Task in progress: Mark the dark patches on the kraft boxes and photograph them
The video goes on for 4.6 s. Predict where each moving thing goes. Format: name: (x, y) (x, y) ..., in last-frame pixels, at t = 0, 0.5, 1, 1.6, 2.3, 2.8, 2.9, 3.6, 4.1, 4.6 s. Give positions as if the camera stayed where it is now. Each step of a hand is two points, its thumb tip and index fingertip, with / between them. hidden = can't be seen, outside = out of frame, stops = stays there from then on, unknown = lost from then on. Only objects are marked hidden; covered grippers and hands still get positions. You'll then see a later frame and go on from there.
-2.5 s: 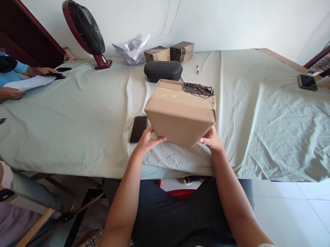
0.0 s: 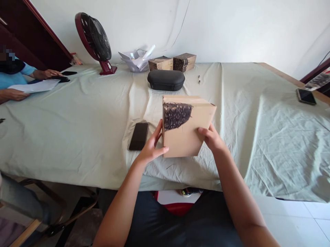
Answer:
kraft cardboard box with dark scribbled corner: (186, 126) (185, 125) (185, 129) (173, 129) (174, 130) (180, 131) (181, 132) (186, 133) stops
black marker pen: hidden hidden hidden (199, 131) (205, 137) (230, 116) (274, 121) (233, 101) (235, 101) (247, 103)
left hand: (170, 146)/(163, 121) (175, 151)/(164, 128) (178, 146)/(165, 132) (166, 139)/(154, 119) (165, 138)/(156, 118) (172, 143)/(154, 110) (174, 144)/(157, 115) (180, 148)/(164, 122) (183, 150)/(166, 123) (181, 152)/(166, 120)
right hand: (197, 127)/(192, 113) (199, 147)/(195, 117) unknown

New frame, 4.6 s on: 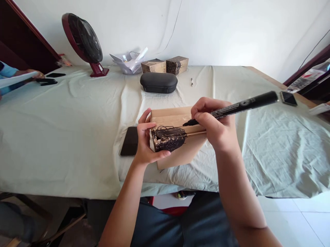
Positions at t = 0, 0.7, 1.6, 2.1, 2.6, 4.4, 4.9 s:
kraft cardboard box with dark scribbled corner: (177, 137) (182, 136) (167, 132) (153, 129) stops
black marker pen: (231, 109) (228, 103) (233, 133) (190, 144) (186, 137) hidden (201, 135)
left hand: (171, 158)/(156, 126) (179, 161)/(163, 128) (159, 143)/(142, 122) (144, 136)/(126, 120) (145, 137)/(127, 119) (145, 138)/(128, 119) (145, 142)/(128, 119)
right hand: (197, 115)/(196, 122) (196, 115)/(199, 124) (228, 131)/(223, 125) (192, 148)/(188, 143) (183, 136)/(183, 133) unknown

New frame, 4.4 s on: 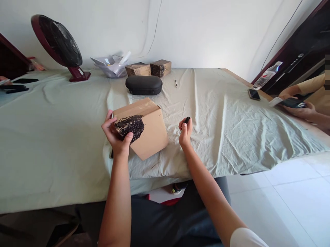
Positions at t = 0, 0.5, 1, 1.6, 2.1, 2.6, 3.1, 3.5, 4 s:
kraft cardboard box with dark scribbled corner: (142, 128) (143, 127) (142, 128) (142, 127) (147, 123) (149, 123) stops
black marker pen: hidden (183, 130) (180, 129) (178, 140) stops
black smartphone: (112, 154) (112, 154) (112, 154) (120, 142) (123, 137) (111, 132) (95, 145) (80, 159) (100, 147)
left hand: (134, 135)/(116, 120) (134, 139)/(116, 120) (134, 140)/(116, 119) (126, 134)/(112, 115) (130, 144)/(117, 136) (118, 132)/(106, 129) (116, 150)/(77, 139) (116, 157)/(59, 147) (122, 149)/(81, 135)

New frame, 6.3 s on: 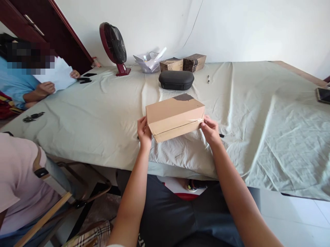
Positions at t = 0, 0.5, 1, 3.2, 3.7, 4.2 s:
kraft cardboard box with dark scribbled corner: (175, 117) (178, 118) (184, 122) (196, 115) (191, 115) (193, 117)
left hand: (149, 122)/(149, 118) (144, 121)/(153, 129) (152, 127)/(157, 129) (176, 134)/(172, 118) (168, 131)/(168, 117) unknown
right hand: (201, 123)/(201, 118) (204, 124)/(199, 112) (210, 121)/(201, 112) (222, 120)/(200, 112) unknown

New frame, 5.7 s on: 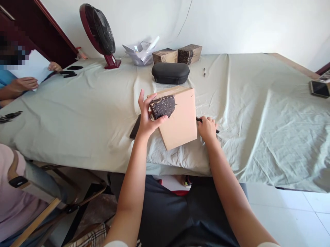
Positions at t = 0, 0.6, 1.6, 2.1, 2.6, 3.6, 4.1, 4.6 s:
kraft cardboard box with dark scribbled corner: (175, 117) (177, 118) (177, 125) (176, 125) (175, 124) (164, 121) (164, 121) (169, 122)
black marker pen: (207, 125) (216, 145) (205, 98) (192, 98) (225, 94) (200, 123) (200, 122) (219, 124)
left hand: (167, 122)/(156, 97) (169, 132)/(157, 99) (173, 149)/(150, 116) (173, 148)/(149, 115) (169, 148)/(147, 113) (152, 131)/(142, 110) (152, 132)/(144, 112) (154, 128)/(151, 112)
right hand: (200, 123)/(199, 121) (204, 135)/(196, 130) (187, 114)/(187, 116) (180, 114)/(182, 117) (199, 95)/(200, 102) (205, 125)/(200, 121) (193, 122)/(193, 121) (193, 127)/(183, 115)

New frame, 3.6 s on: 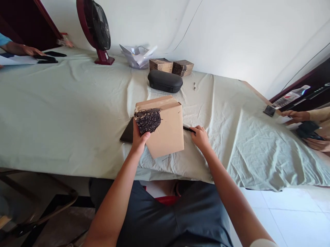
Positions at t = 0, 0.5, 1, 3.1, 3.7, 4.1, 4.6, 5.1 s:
kraft cardboard box with dark scribbled corner: (161, 126) (161, 125) (165, 126) hidden (180, 119) (180, 118) (177, 118) (175, 121)
black marker pen: (192, 130) (192, 130) (213, 133) stops
black smartphone: (128, 131) (128, 131) (128, 131) hidden (165, 116) (163, 116) (141, 124) (143, 126)
left hand: (149, 134)/(140, 112) (149, 135)/(141, 115) (151, 131)/(148, 116) unknown
right hand: (194, 133)/(190, 128) (184, 129)/(184, 128) (187, 134)/(177, 122) unknown

